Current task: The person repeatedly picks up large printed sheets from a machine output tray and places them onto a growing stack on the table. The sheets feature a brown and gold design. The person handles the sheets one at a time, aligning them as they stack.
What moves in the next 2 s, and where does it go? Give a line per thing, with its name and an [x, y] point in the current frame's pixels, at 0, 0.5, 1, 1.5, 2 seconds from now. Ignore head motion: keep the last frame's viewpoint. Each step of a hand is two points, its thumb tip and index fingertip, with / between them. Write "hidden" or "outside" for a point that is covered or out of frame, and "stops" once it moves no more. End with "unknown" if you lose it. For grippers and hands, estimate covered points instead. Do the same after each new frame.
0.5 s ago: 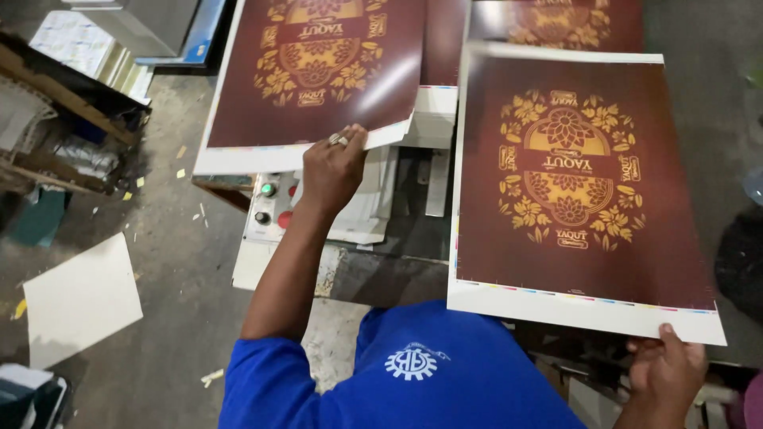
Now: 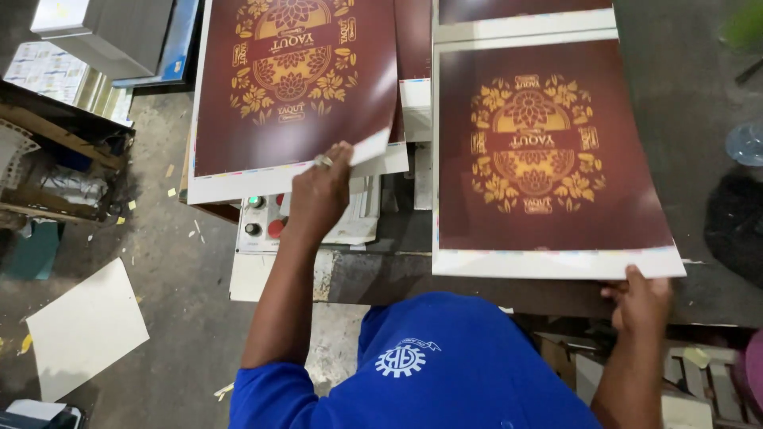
brown and gold printed sheet: [533, 145] [518, 108] [518, 108] [518, 108] hidden
brown and gold printed sheet: [294, 60] [332, 87] [492, 101] [547, 162] [539, 149]
brown and gold printed sheet: hidden [203, 106] [203, 106] [280, 57] [307, 59]
left hand: [343, 165]/[347, 147] [424, 215]/[427, 196] [405, 206]/[398, 184] [339, 156]/[338, 144] [351, 171]/[353, 156]
right hand: [631, 265]/[637, 254] [563, 246]/[567, 232] [605, 244]/[617, 228] [651, 294]/[660, 282] [629, 273]/[640, 263]

